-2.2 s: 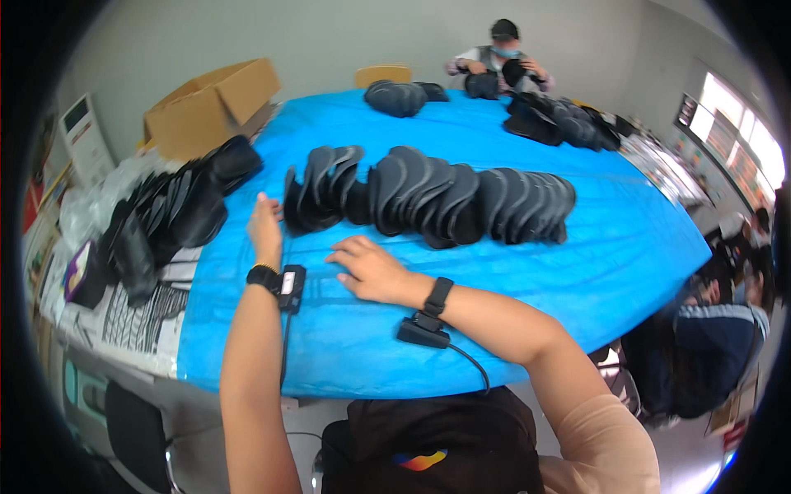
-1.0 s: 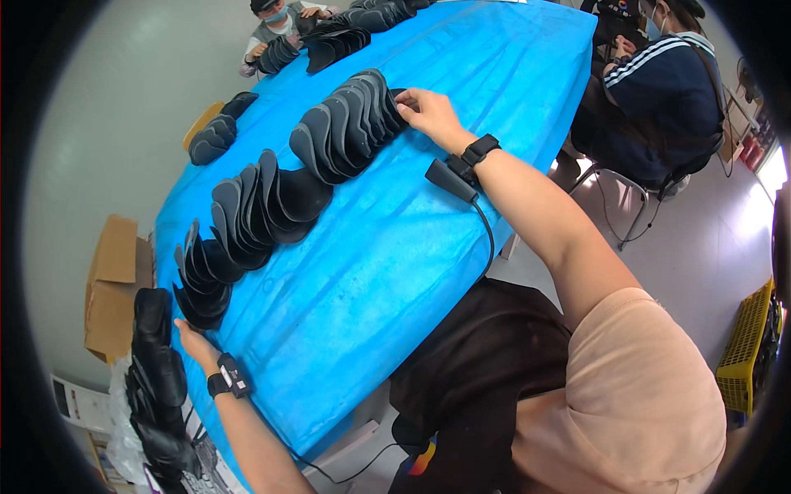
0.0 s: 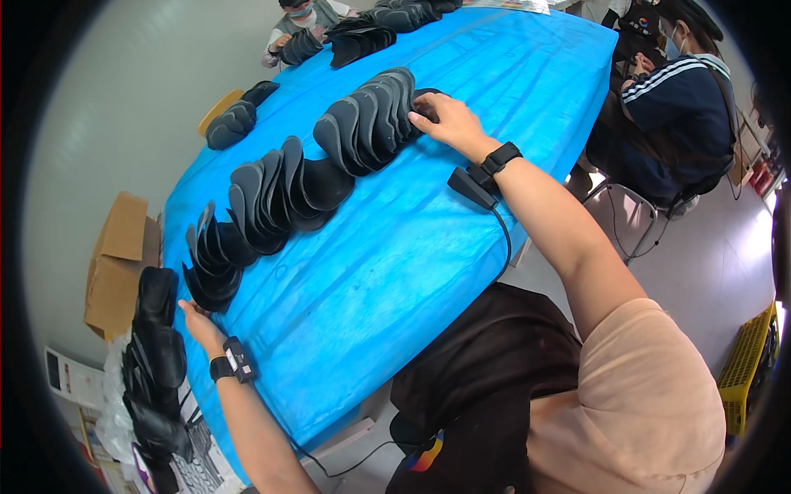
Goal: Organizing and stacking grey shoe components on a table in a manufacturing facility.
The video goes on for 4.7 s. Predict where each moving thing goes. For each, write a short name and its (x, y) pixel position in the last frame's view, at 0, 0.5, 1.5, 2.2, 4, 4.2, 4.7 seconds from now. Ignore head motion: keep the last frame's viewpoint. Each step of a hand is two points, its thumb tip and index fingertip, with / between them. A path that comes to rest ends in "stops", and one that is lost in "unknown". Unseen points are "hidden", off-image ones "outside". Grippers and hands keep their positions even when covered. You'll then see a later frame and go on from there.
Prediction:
stack of nested grey shoe components: (370, 121) (368, 122) (359, 129) (346, 135) stops
left hand: (177, 299)/(199, 293) (180, 298)/(201, 294) (185, 296)/(205, 291) (188, 294)/(208, 291) (194, 282)/(215, 283) stops
right hand: (408, 114)/(415, 104) (405, 114)/(418, 99) (387, 138)/(378, 112) (383, 146)/(361, 131) (309, 202)/(286, 197) (311, 199)/(288, 196) (313, 198)/(282, 188)

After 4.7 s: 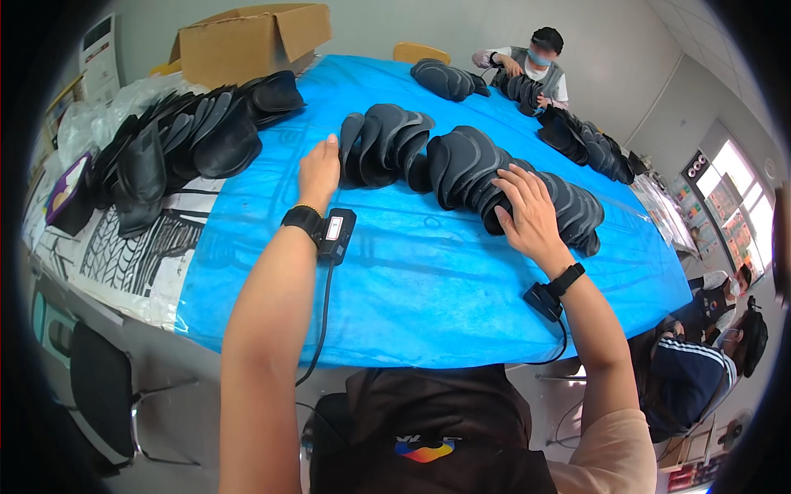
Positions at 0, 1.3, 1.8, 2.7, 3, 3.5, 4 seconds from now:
right hand: (499, 209)/(495, 181) (470, 185)/(462, 163) (450, 179)/(452, 168) (420, 181)/(414, 155) (420, 180)/(416, 156) (417, 187)/(413, 157) (449, 231)/(455, 226)

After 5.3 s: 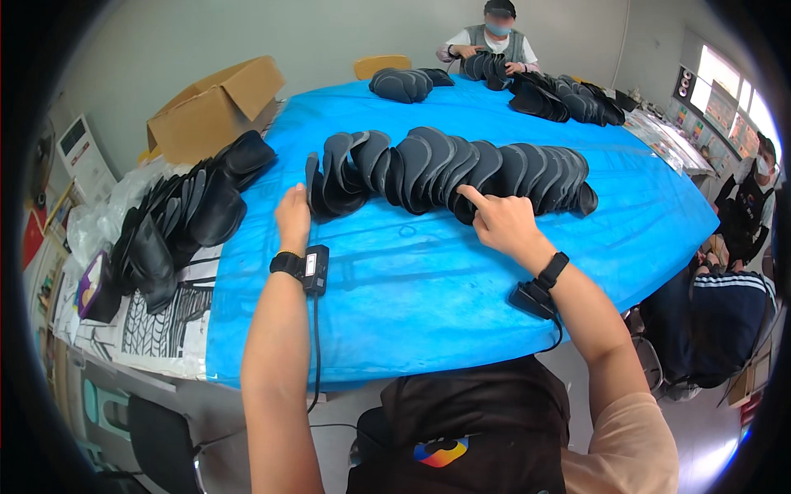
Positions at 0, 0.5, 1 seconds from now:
right hand: (482, 214)/(462, 189) (480, 207)/(456, 175) (476, 186)/(450, 159)

